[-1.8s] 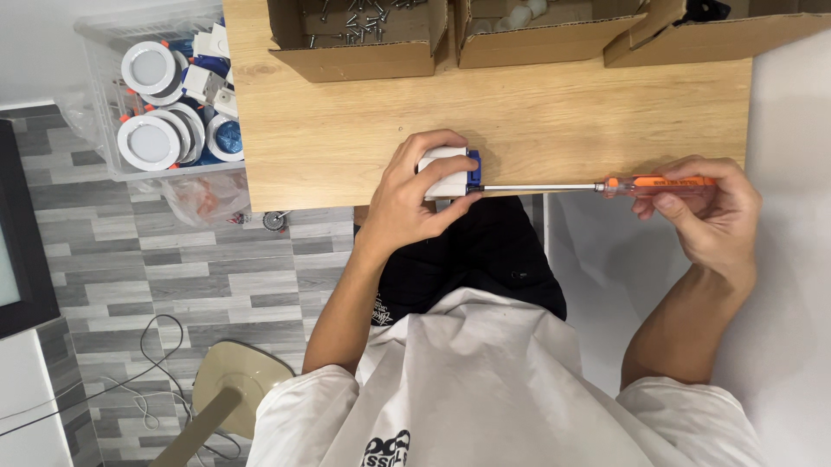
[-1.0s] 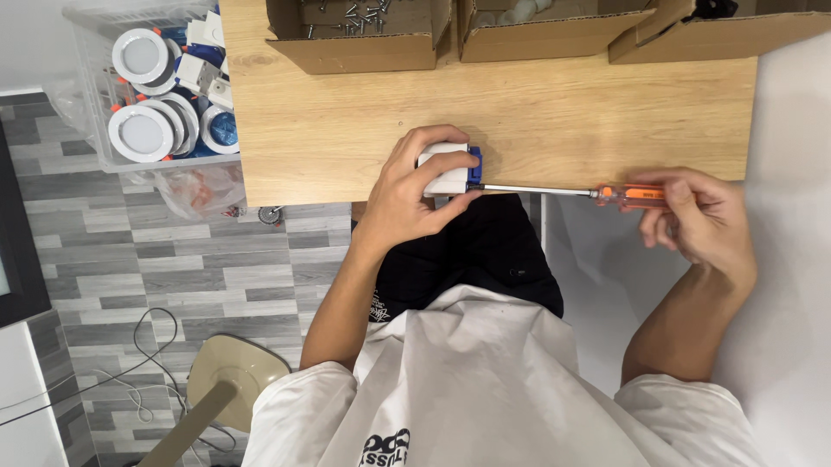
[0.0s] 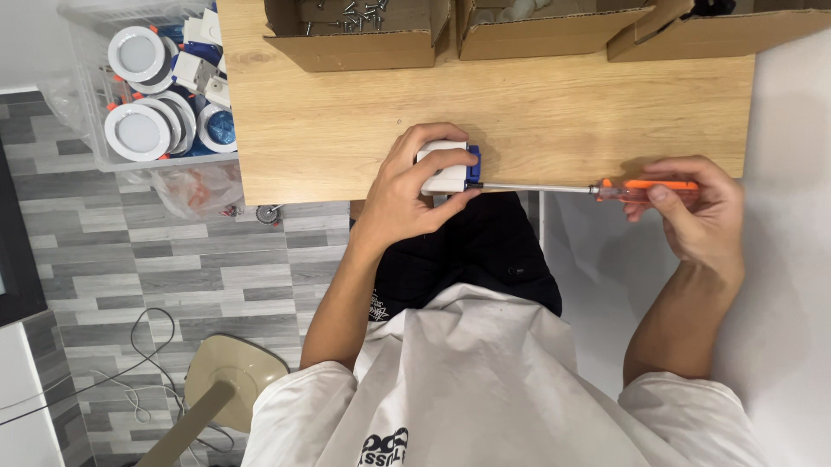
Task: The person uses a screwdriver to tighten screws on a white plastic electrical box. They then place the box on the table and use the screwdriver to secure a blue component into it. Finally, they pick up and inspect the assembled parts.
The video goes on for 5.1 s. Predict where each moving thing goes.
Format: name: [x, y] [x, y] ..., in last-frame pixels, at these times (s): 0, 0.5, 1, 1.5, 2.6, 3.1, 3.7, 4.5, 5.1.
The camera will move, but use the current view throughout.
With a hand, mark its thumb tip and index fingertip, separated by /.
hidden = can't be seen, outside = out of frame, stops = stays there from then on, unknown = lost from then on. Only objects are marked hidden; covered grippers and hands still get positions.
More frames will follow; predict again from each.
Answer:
right hand: [653, 192]/[651, 176] [667, 192]/[646, 179] [641, 209]/[655, 193] [655, 200]/[654, 184] [657, 193]/[646, 179] [646, 207]/[659, 191] [636, 210]/[653, 191] [645, 207]/[659, 196] [653, 203]/[660, 189]

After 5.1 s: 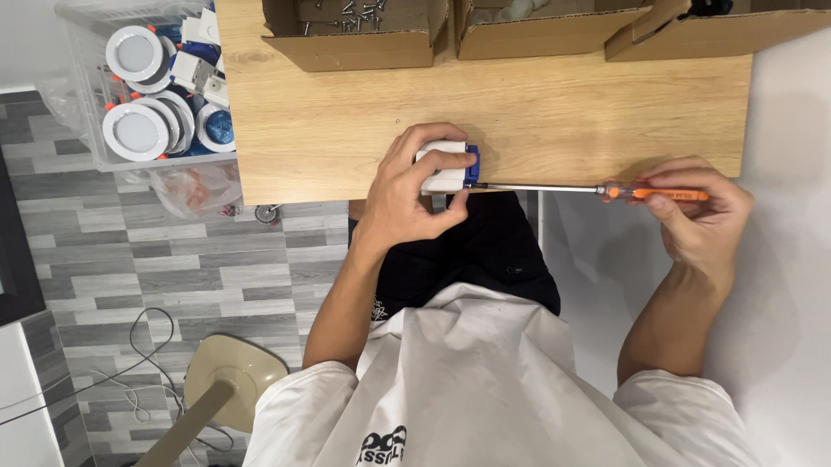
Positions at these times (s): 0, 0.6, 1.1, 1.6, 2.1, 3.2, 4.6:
orange-handled screwdriver: [605, 191] [605, 191] [611, 194] [629, 203] [645, 184] [620, 174] [597, 176]
white plastic box with blue cap: [447, 167] [446, 167] [447, 167] [454, 170] [450, 174] [449, 149] [451, 152]
left hand: [467, 196]/[473, 167] [466, 194]/[473, 168] [473, 191]/[473, 166] [500, 209]/[500, 202] [446, 82]/[450, 95] [486, 186]/[469, 151] [485, 188]/[473, 152]
right hand: [651, 201]/[658, 188] [651, 204]/[660, 190] [665, 207]/[663, 191] [694, 216]/[692, 197] [709, 203]/[704, 186] [683, 192]/[685, 180] [635, 204]/[647, 190]

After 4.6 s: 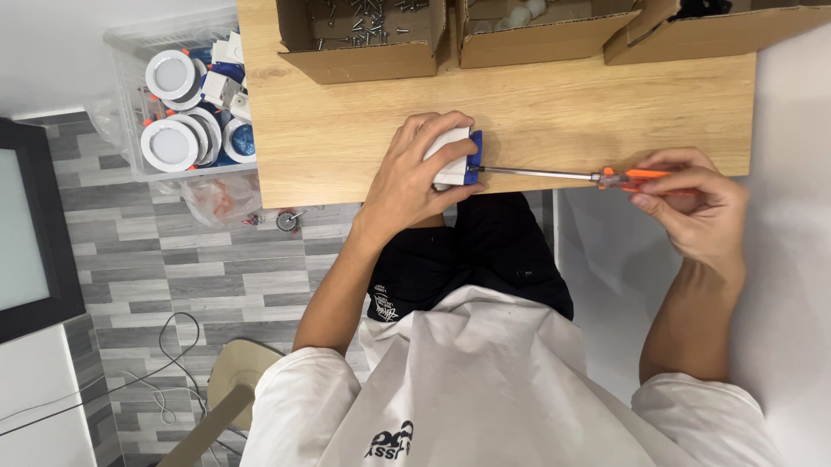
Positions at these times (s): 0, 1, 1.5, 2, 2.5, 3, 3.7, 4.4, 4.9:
left hand: [487, 190]/[475, 156] [486, 189]/[474, 155] [486, 189]/[474, 156] [487, 190]/[475, 156] [487, 191]/[475, 155] [488, 192]/[477, 156] [470, 178]/[475, 158] stops
right hand: [639, 205]/[650, 191] [641, 196]/[650, 178] [647, 187]/[648, 178] [653, 179]/[645, 179] [654, 177]/[642, 179] [645, 197]/[645, 176] [655, 179]/[644, 176] [653, 189]/[653, 182] [657, 185]/[656, 181]

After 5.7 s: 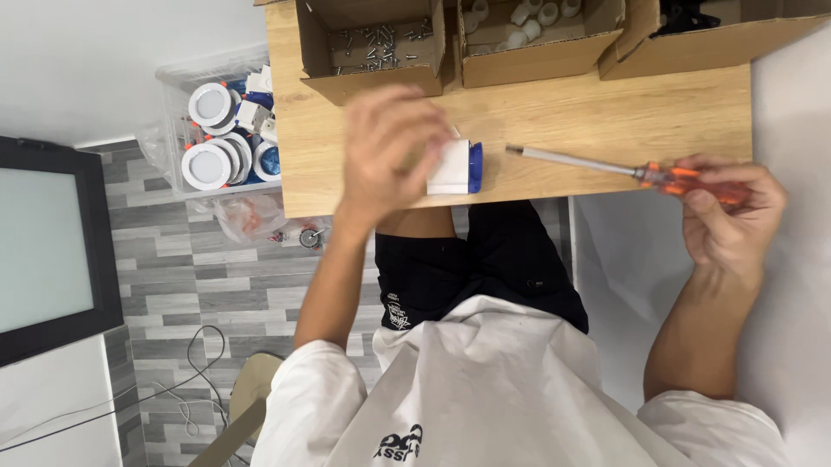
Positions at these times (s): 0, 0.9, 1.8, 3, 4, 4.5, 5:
orange-handled screwdriver: [639, 173] [625, 167] [602, 188] [593, 196] [594, 189] stops
left hand: [448, 144]/[444, 141] [490, 189]/[468, 145] [483, 192]/[469, 171] stops
right hand: [695, 200]/[707, 188] [703, 182]/[699, 174] [682, 187]/[669, 186] [651, 187]/[635, 187] [651, 185]/[633, 180] [647, 182]/[632, 183] [646, 179]/[630, 181]

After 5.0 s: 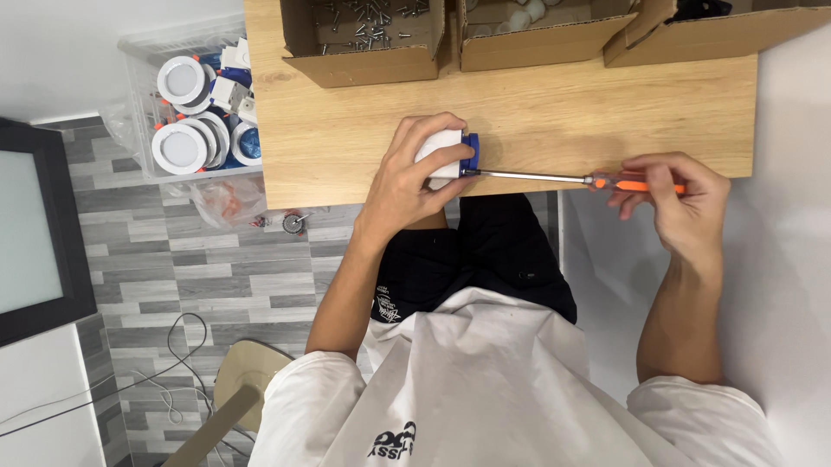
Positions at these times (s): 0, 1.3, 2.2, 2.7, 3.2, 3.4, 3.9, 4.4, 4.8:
right hand: [649, 174]/[631, 174] [638, 195]/[654, 179] [640, 193]/[650, 179] [639, 197]/[651, 181] [647, 188]/[648, 182] [637, 201]/[655, 177] [643, 199]/[661, 181] [642, 196]/[656, 181] [650, 193]/[649, 184]

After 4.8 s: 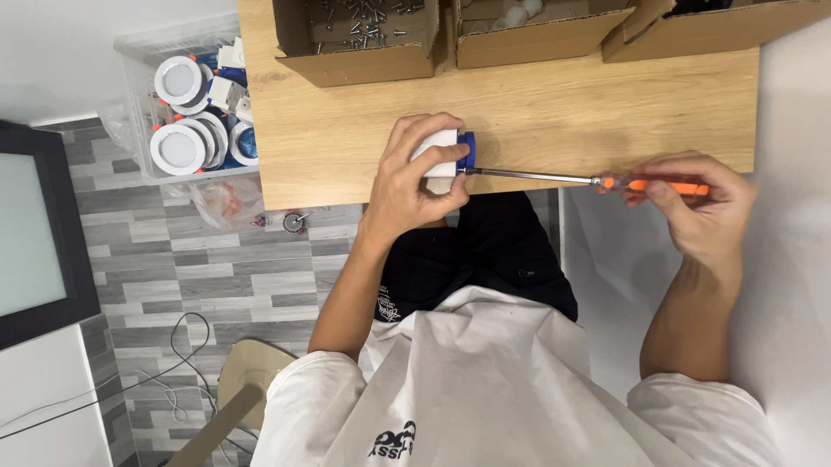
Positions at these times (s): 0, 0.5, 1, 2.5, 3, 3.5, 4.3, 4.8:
orange-handled screwdriver: [600, 180] [603, 175] [609, 178] [627, 157] [620, 152] [608, 168] [604, 181] [597, 175]
left hand: [467, 175]/[467, 160] [470, 174]/[470, 162] [467, 176]/[471, 172] [479, 182]/[459, 140] [483, 183]/[465, 147] [477, 170]/[472, 144] [475, 169]/[477, 150] [473, 166]/[476, 150]
right hand: [651, 189]/[650, 180] [646, 200]/[664, 186] [671, 187]/[665, 171] [671, 191]/[688, 173] [691, 172]/[687, 161] [678, 172]/[679, 169] [660, 181]/[654, 189] [641, 199]/[652, 177]

